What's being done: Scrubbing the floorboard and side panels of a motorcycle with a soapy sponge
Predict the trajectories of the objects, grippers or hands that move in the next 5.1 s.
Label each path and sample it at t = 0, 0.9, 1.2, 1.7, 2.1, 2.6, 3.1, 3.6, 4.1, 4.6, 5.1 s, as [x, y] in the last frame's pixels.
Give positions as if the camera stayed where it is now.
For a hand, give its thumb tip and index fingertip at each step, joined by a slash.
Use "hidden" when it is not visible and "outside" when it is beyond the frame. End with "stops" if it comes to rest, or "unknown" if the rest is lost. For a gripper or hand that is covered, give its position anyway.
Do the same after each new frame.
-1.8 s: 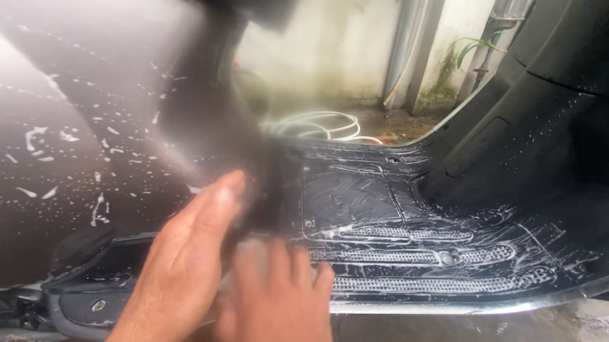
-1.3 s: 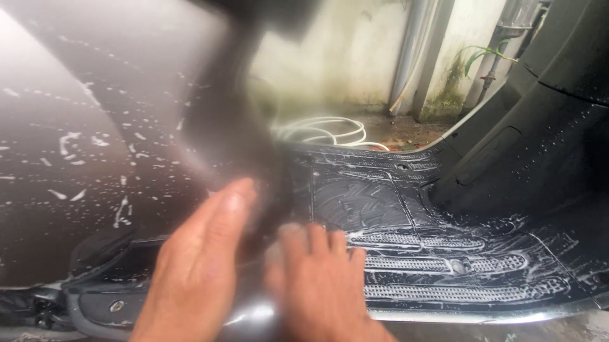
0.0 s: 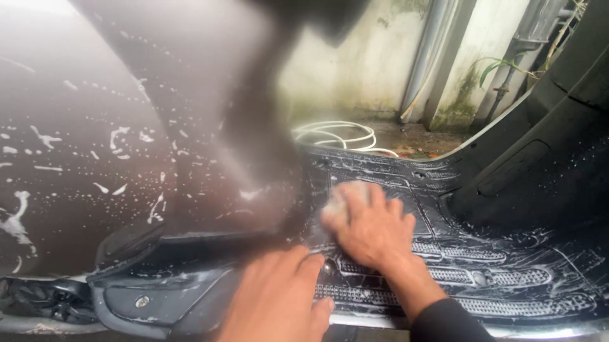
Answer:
beige soapy sponge cloth: [341, 203] [401, 213] [411, 210] [400, 217] [392, 224] [398, 218] [354, 212] [430, 206] [347, 193] [427, 213] [424, 235]
left hand: [329, 304]/[319, 256] [375, 282]/[353, 246] [375, 284]/[355, 247] [376, 285]/[354, 253] [377, 285]/[358, 253] [377, 286]/[356, 255] [367, 294]/[342, 225] [370, 288]/[343, 229] [371, 290]/[332, 208] [370, 281]/[338, 213] [382, 271]/[358, 235]
right hand: [327, 210]/[342, 187] [383, 222]/[398, 193] [391, 222]/[407, 196] [375, 225]/[387, 199] [373, 233]/[378, 204] [379, 226]/[385, 204] [338, 219]/[336, 199] [390, 202]/[400, 194] [331, 205]/[334, 188] [393, 213]/[408, 204] [410, 245]/[411, 219]

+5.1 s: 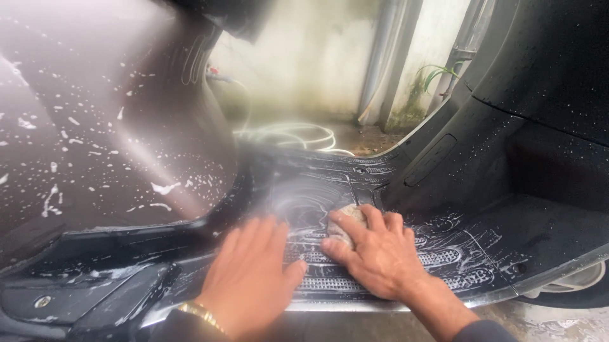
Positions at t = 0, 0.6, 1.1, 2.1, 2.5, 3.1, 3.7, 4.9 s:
beige soapy sponge cloth: [345, 225] [366, 224] [359, 229] [392, 249] [424, 243] [379, 252] [336, 257] [349, 244]
left hand: [303, 260]/[285, 228] [307, 255]/[294, 224] [304, 257]/[292, 223] [302, 259]/[293, 228] [300, 260]/[291, 230] [302, 260]/[295, 234] stops
right hand: [330, 235]/[337, 211] [332, 232]/[346, 212] [333, 243]/[341, 218] [370, 266]/[380, 236] [392, 259]/[407, 233] [353, 264]/[364, 234] [314, 278]/[324, 242] [329, 243]/[347, 226]

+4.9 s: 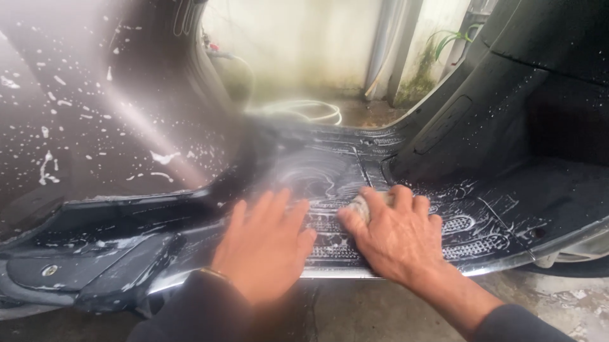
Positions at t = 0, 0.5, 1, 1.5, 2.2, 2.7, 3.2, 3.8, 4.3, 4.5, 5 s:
beige soapy sponge cloth: [361, 210] [375, 216] [330, 222] [246, 226] [179, 256] [167, 260] [204, 235] [237, 213] [269, 187] [278, 178] [277, 171]
left hand: [314, 228]/[306, 201] [314, 229]/[306, 200] [299, 223]/[293, 207] [198, 170]/[199, 222] [85, 183]/[116, 237] [11, 167]/[74, 208] [46, 139]/[108, 172] [203, 198]/[202, 233] [268, 239]/[262, 211] [282, 248]/[266, 225] [281, 252]/[265, 215]
right hand: [340, 209]/[359, 193] [353, 220]/[374, 199] [308, 226]/[329, 204] [220, 240]/[248, 207] [148, 276]/[189, 231] [146, 285]/[168, 237] [0, 267]/[22, 221] [226, 220]/[244, 201] [266, 196]/[283, 170] [273, 201]/[288, 181] [266, 194]/[273, 177]

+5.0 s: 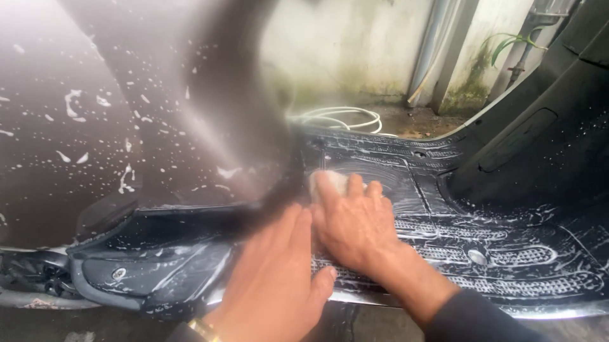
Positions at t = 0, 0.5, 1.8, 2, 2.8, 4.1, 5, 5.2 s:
beige soapy sponge cloth: [327, 187] [346, 184] [474, 240] [494, 238] [440, 237] [414, 213] [408, 216] [409, 208]
left hand: [332, 275]/[316, 234] [336, 273]/[314, 224] [369, 244]/[353, 224] [370, 246]/[355, 225] [371, 246]/[357, 215] [372, 249]/[352, 213] stops
right hand: [317, 210]/[322, 192] [342, 204]/[359, 194] [479, 257]/[495, 238] [486, 270]/[502, 245] [441, 266]/[447, 239] [411, 246]/[397, 208] [411, 238]/[398, 208] [403, 236]/[391, 209]

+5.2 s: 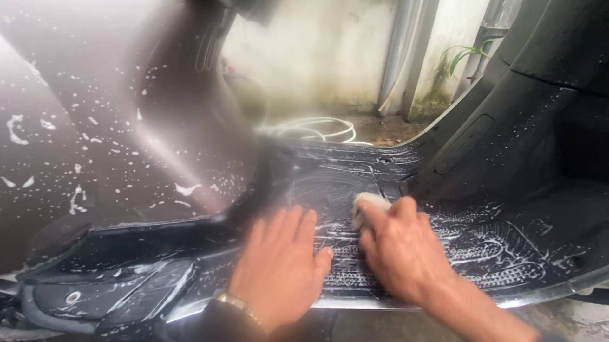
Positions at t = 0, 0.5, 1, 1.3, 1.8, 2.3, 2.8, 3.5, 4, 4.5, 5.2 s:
beige soapy sponge cloth: [369, 210] [325, 215] [286, 198] [291, 203] [296, 202] [315, 206] [359, 225] [398, 215] [386, 217] [388, 228] [411, 248]
left hand: [330, 252]/[313, 217] [297, 220]/[289, 187] [273, 218]/[269, 184] [280, 221]/[283, 193] [288, 229]/[283, 193] [301, 249]/[293, 209] [322, 250]/[310, 230] [321, 252]/[313, 216] [319, 253]/[313, 219] [320, 256]/[317, 223] [329, 260]/[327, 228]
right hand: [365, 237]/[353, 212] [322, 244]/[317, 213] [284, 229]/[294, 213] [283, 235]/[292, 213] [279, 219]/[286, 195] [303, 211]/[318, 191] [342, 238]/[373, 199] [375, 231]/[383, 210] [367, 234]/[369, 208] [380, 237]/[383, 226] [397, 251]/[404, 233]

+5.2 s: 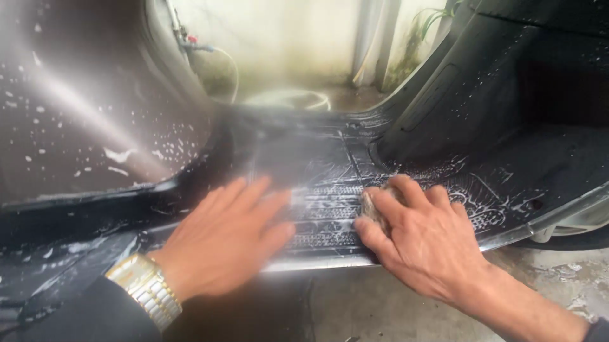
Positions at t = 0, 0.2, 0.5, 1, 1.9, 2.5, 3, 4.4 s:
beige soapy sponge cloth: [378, 207] [391, 196] [412, 203] [378, 199] [333, 185] [325, 165] [311, 169] [318, 166]
left hand: [292, 225]/[292, 194] [291, 225]/[289, 191] [290, 224]/[288, 190] [293, 225]/[290, 191] [289, 227]/[269, 187] [293, 230]/[264, 177] [291, 231]/[259, 172] [290, 213]/[269, 169]
right hand: [363, 210]/[372, 193] [377, 215]/[391, 200] [393, 213]/[409, 198] [356, 211]/[376, 186] [324, 190]/[342, 164] [302, 177]/[331, 154] [293, 179]/[320, 148] [312, 167]/[336, 156]

